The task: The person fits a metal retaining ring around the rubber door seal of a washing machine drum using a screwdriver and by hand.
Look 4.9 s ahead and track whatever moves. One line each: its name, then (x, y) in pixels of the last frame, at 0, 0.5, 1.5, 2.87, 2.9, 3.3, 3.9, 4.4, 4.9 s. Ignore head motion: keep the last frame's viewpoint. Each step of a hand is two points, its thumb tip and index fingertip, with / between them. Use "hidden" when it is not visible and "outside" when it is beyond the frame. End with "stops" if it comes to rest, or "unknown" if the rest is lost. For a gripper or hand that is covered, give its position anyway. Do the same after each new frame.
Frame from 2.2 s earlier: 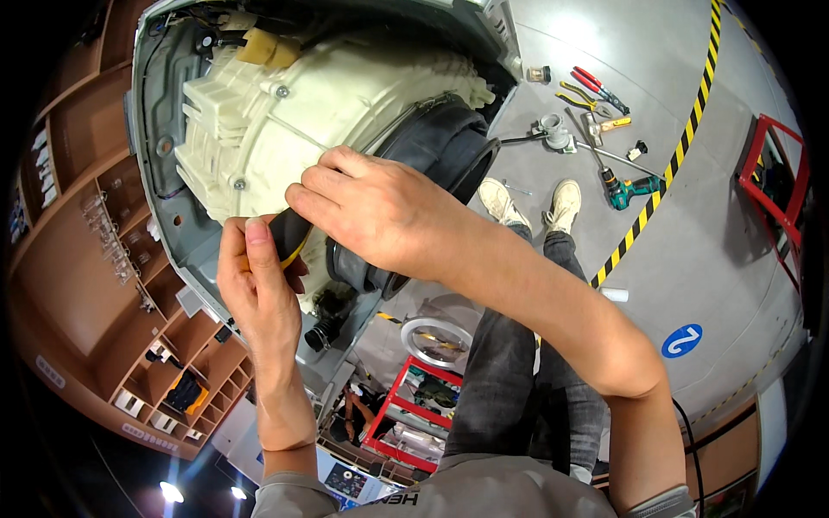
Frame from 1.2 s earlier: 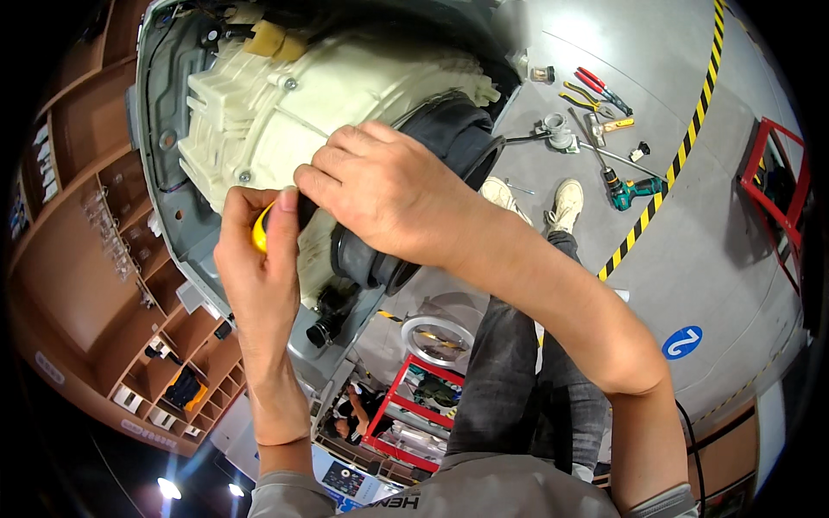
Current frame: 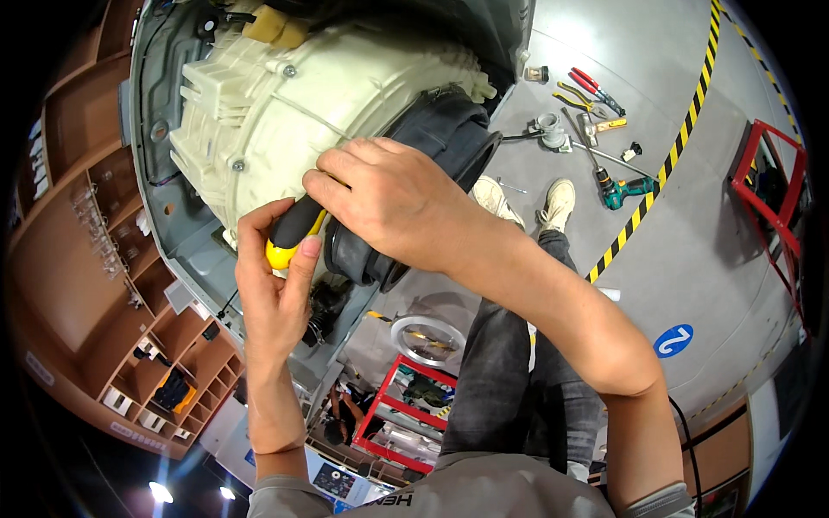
black and yellow screwdriver: (297, 225) (288, 215) (287, 211) (285, 209) (285, 209) (287, 210) (284, 210) (282, 206) (290, 214)
left hand: (315, 237)/(288, 205) (300, 226)/(278, 195) (301, 222)/(274, 189) (299, 219)/(273, 186) (299, 220)/(272, 186) (302, 221)/(274, 186) (297, 221)/(274, 189) (294, 215)/(273, 183) (308, 225)/(291, 186)
right hand: (337, 206)/(334, 190) (342, 202)/(321, 177) (334, 195)/(323, 176) (330, 192)/(322, 178) (330, 192)/(322, 178) (333, 194)/(326, 179) (331, 196)/(323, 180) (327, 192)/(321, 174) (317, 189)/(322, 180)

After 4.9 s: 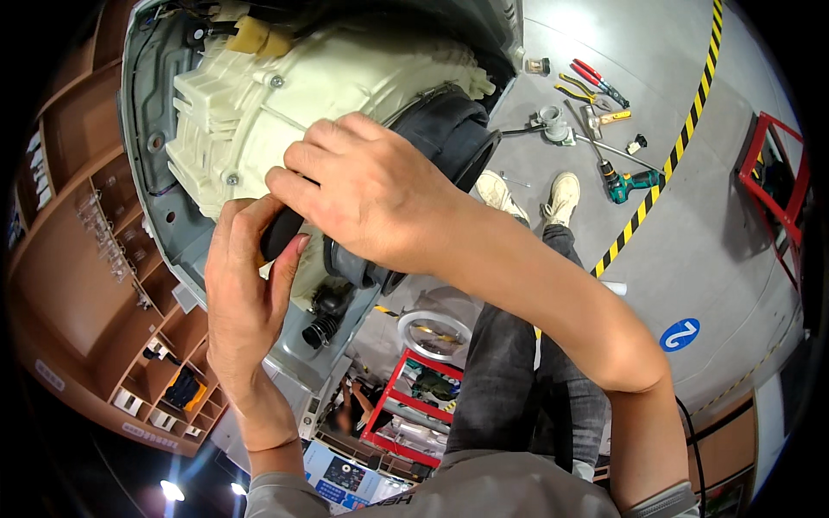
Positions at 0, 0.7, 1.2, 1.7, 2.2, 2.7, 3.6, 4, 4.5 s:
black and yellow screwdriver: (281, 231) (281, 234) (282, 233) (270, 217) (273, 218) (274, 213) (274, 208) (267, 201) (259, 211)
left hand: (300, 239)/(280, 202) (293, 242)/(265, 220) (295, 245)/(260, 217) (259, 215)/(253, 210) (251, 218)/(248, 219) (251, 211)/(253, 215) (252, 205)/(250, 211) (262, 198)/(250, 200) (279, 213)/(252, 193)
right hand: (306, 205)/(310, 195) (318, 217)/(306, 199) (322, 223)/(308, 194) (319, 204)/(309, 178) (320, 206)/(307, 183) (323, 204)/(312, 182) (323, 198)/(315, 180) (326, 185)/(309, 160) (311, 198)/(295, 174)

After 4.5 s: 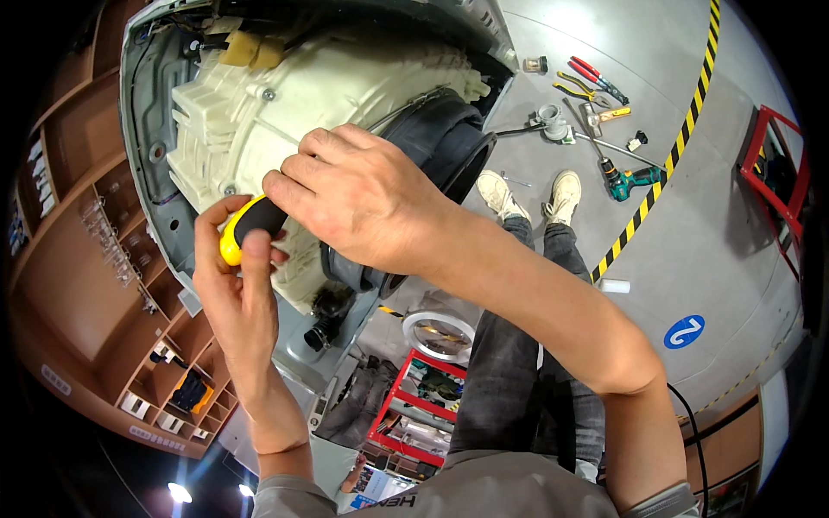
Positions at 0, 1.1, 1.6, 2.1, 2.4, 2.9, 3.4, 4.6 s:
black and yellow screwdriver: (258, 223) (283, 238) (279, 240) (280, 240) (278, 236) stops
left hand: (277, 224)/(251, 205) (302, 246)/(274, 217) (298, 253)/(274, 224) (284, 239)/(274, 223) (257, 219)/(270, 226) (246, 212)/(266, 225) (248, 220)/(268, 225) (303, 247)/(272, 210)
right hand: (307, 209)/(291, 187) (323, 214)/(311, 198) (315, 215)/(319, 202) (326, 226)/(305, 202) (321, 219)/(301, 197) (320, 217)/(299, 192) (319, 221)/(301, 200) (324, 211)/(324, 198)

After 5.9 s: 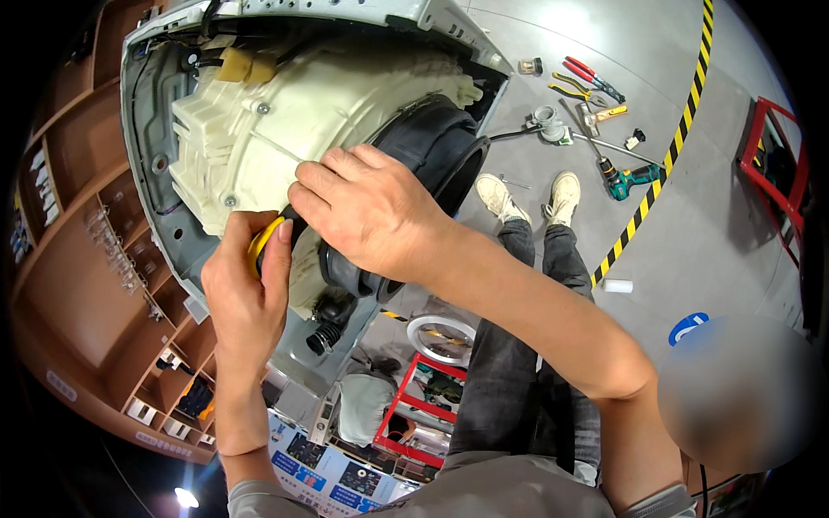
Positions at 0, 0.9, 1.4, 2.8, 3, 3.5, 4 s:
black and yellow screwdriver: (277, 234) (289, 253) (272, 230) (283, 243) (284, 238) stops
left hand: (289, 235)/(274, 225) (315, 272)/(282, 224) (269, 225)/(266, 231) (297, 258)/(272, 240) (283, 240)/(274, 243) (275, 239)/(271, 250) (274, 233)/(269, 246)

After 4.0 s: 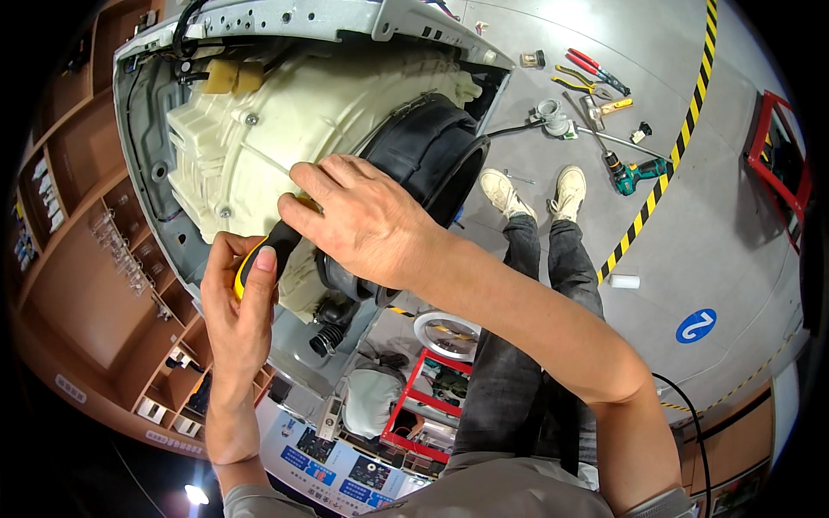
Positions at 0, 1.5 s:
black and yellow screwdriver: (275, 249) (289, 234)
left hand: (268, 247)/(265, 257) (285, 248)/(278, 208)
right hand: (322, 225)/(296, 205) (320, 208)/(302, 191)

